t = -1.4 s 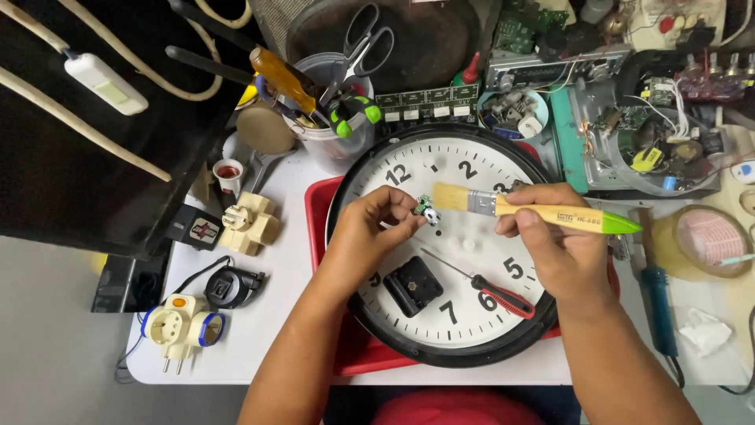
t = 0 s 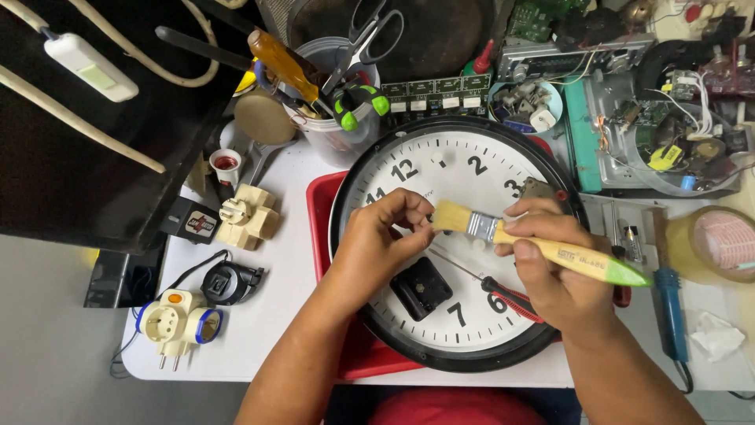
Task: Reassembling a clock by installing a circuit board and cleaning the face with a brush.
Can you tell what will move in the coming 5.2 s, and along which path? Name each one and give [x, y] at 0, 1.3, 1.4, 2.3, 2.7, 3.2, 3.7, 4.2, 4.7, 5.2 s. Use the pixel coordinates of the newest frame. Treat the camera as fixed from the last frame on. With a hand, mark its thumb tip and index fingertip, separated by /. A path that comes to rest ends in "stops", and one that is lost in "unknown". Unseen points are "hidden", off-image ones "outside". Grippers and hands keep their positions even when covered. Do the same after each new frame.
wooden paintbrush with green tip: [540, 246] [552, 212] [566, 211] [556, 352] [581, 312] [620, 251] [507, 232] [520, 251] [497, 257] [499, 241]
small clock circuit board with copper coil: [432, 220] [435, 221] [436, 217] [435, 213] [434, 213] [438, 209] [449, 220] [453, 217] [441, 217] [442, 216]
left hand: [432, 231]/[434, 219] [429, 226]/[427, 213] [427, 227]/[424, 214] [423, 225]/[423, 210] [421, 223]/[425, 210] [425, 222]/[422, 212] [432, 223]/[431, 219] [417, 227]/[428, 187] [427, 215]/[436, 208] [429, 217]/[436, 207]
right hand: [520, 248]/[510, 230] [536, 214]/[529, 198] [547, 210]/[541, 199] [529, 377]/[594, 350] [558, 394]/[580, 379] [551, 241]/[540, 223] [462, 232]/[460, 209] [464, 235]/[462, 215] [457, 233]/[450, 207] [459, 236]/[455, 211]

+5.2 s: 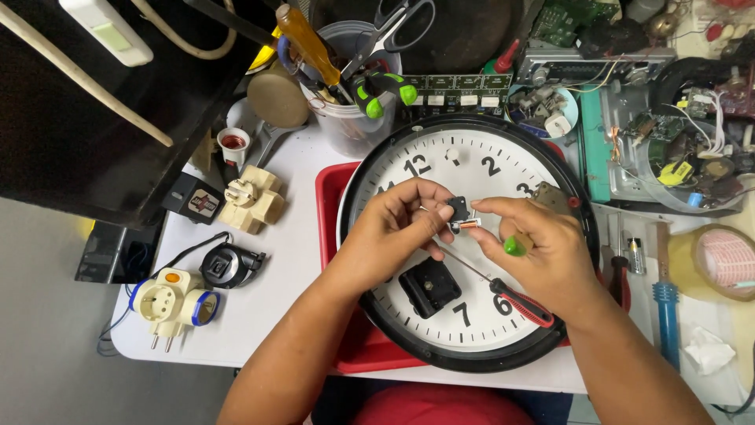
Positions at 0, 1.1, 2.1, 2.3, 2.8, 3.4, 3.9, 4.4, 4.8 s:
wooden paintbrush with green tip: [518, 243] [521, 247] [585, 237] [614, 226] [584, 230] [578, 228] [575, 233] [622, 213] [592, 215]
left hand: [451, 213]/[457, 204] [450, 214]/[456, 207] [447, 211]/[452, 209] [447, 211]/[450, 210] [448, 212]/[450, 213] [445, 210]/[445, 213] [444, 208]/[446, 211] [438, 204]/[440, 211] [443, 207]/[446, 212]
right hand: [477, 235]/[476, 209] [479, 233]/[476, 210] [572, 219]/[526, 193] [607, 213]/[558, 210] [573, 222]/[539, 216] [557, 216]/[537, 207] [549, 225]/[535, 211] [600, 216]/[582, 200] [563, 209]/[562, 206]

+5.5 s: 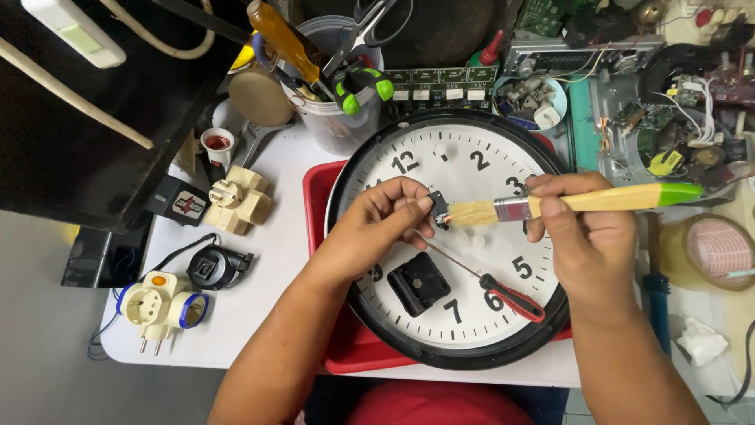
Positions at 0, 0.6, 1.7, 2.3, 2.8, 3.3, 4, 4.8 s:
wooden paintbrush with green tip: [573, 203] [487, 212] [467, 225] [535, 224] [556, 212] [560, 210] [501, 212] [504, 207]
small clock circuit board with copper coil: [440, 209] [440, 201] [438, 198] [445, 204] [445, 206] [446, 207] [439, 204] [397, 177]
tiny rotor gear: hidden hidden hidden [481, 205] [497, 198] [503, 195] hidden hidden
left hand: [427, 204]/[431, 209] [428, 201]/[427, 202] [432, 204]/[428, 199] [427, 206]/[433, 201] [428, 206]/[435, 199] [427, 205]/[433, 203] [422, 200]/[428, 201] [393, 181]/[406, 165]
right hand: [550, 199]/[545, 196] [467, 222]/[467, 214] [452, 221]/[453, 213] [494, 214]/[492, 208] [508, 206]/[507, 200] [514, 203]/[515, 197] [494, 223]/[490, 210] [501, 219]/[498, 202]

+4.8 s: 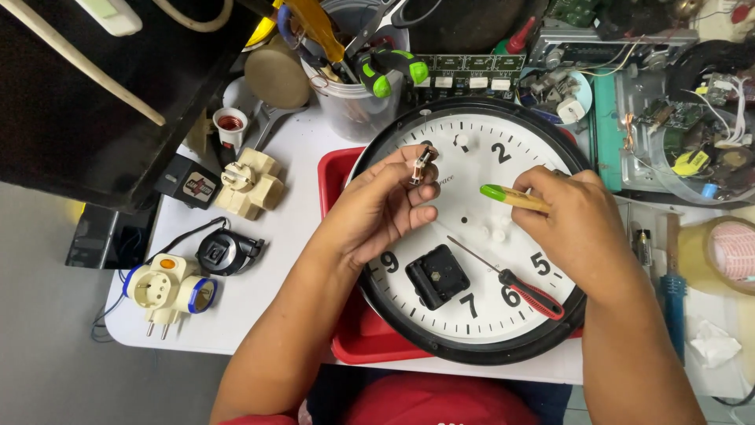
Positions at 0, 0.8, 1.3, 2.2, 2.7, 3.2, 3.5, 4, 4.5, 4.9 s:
wooden paintbrush with green tip: [525, 201] [515, 209] [503, 209] [522, 216] [524, 200] [542, 185] [545, 182] [546, 191] [541, 187] [540, 185]
small clock circuit board with copper coil: [421, 165] [438, 168] [443, 173] [461, 191] [465, 189] [468, 188] [467, 188] [467, 188] stops
left hand: [418, 169]/[431, 153] [421, 165]/[422, 159] [426, 170]/[426, 167] [430, 181]/[445, 177] [459, 209]/[452, 199] [460, 206]/[456, 198] [459, 204]/[451, 200] [457, 203]/[454, 199] [451, 197]/[460, 180] [452, 195]/[461, 180]
right hand: [521, 213]/[519, 196] [507, 220]/[497, 207] [491, 217]/[481, 210] [471, 204]/[468, 183] [478, 198]/[476, 179] [483, 192]/[478, 183] [497, 177]/[479, 176] [485, 197]/[479, 176] [486, 187]/[480, 176] [486, 186]/[482, 176]

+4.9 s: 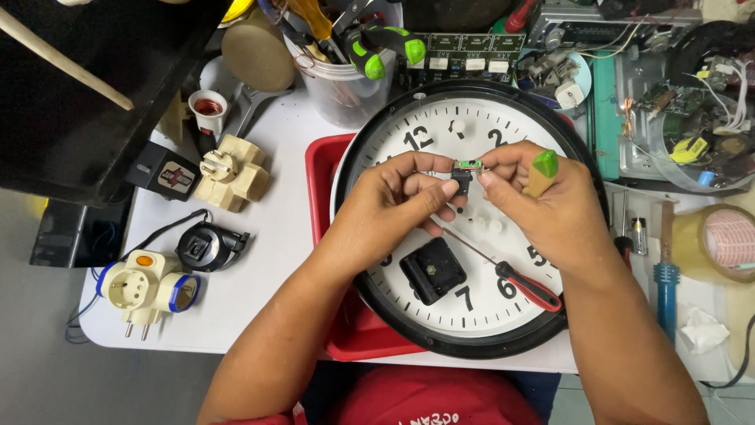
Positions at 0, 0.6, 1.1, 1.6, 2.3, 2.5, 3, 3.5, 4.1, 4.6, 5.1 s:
wooden paintbrush with green tip: [540, 176] [537, 178] [538, 182] [543, 195] [523, 210] [524, 212] [524, 214] [529, 217] [525, 219] [534, 208] [542, 202]
left hand: [449, 187]/[457, 170] [454, 193]/[458, 165] [454, 194]/[459, 169] [454, 191]/[455, 178] [443, 186]/[451, 178] [444, 185]/[451, 179] [445, 180]/[449, 181] [446, 181]/[447, 153] [447, 180]/[448, 174] stops
right hand: [483, 177]/[479, 166] [481, 181]/[478, 168] [481, 185]/[479, 170] [474, 195]/[475, 175] [473, 202]/[469, 183] [471, 201]/[469, 183] [469, 210]/[471, 180] [471, 204]/[475, 189] [473, 202]/[470, 193] [477, 199]/[490, 172] [475, 203]/[483, 183]

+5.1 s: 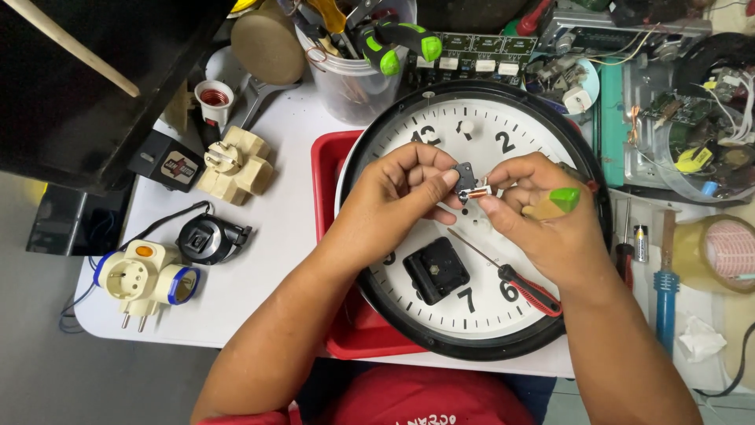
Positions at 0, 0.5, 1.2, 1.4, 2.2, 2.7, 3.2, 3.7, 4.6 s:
wooden paintbrush with green tip: [551, 205] [550, 204] [550, 195] [550, 195] [542, 190] [545, 190] [554, 188] [548, 188] [599, 202]
small clock circuit board with copper coil: [471, 183] [470, 183] [470, 180] [470, 180] [469, 182] [468, 183] [468, 183] [468, 183] [458, 172]
left hand: [454, 178]/[457, 175] [453, 177]/[455, 175] [453, 177]/[454, 174] [453, 178]/[454, 175] [454, 178]/[452, 180] [455, 179]/[451, 184] [453, 179]/[451, 183] [454, 179]/[453, 183] [446, 173]/[439, 174]
right hand: [483, 204]/[492, 184] [481, 200]/[491, 186] [485, 193]/[485, 182] [483, 194]/[485, 183] [483, 190]/[482, 183] [486, 187]/[481, 177] [491, 184]/[488, 178] [492, 185]/[482, 178] [572, 169]/[542, 177]

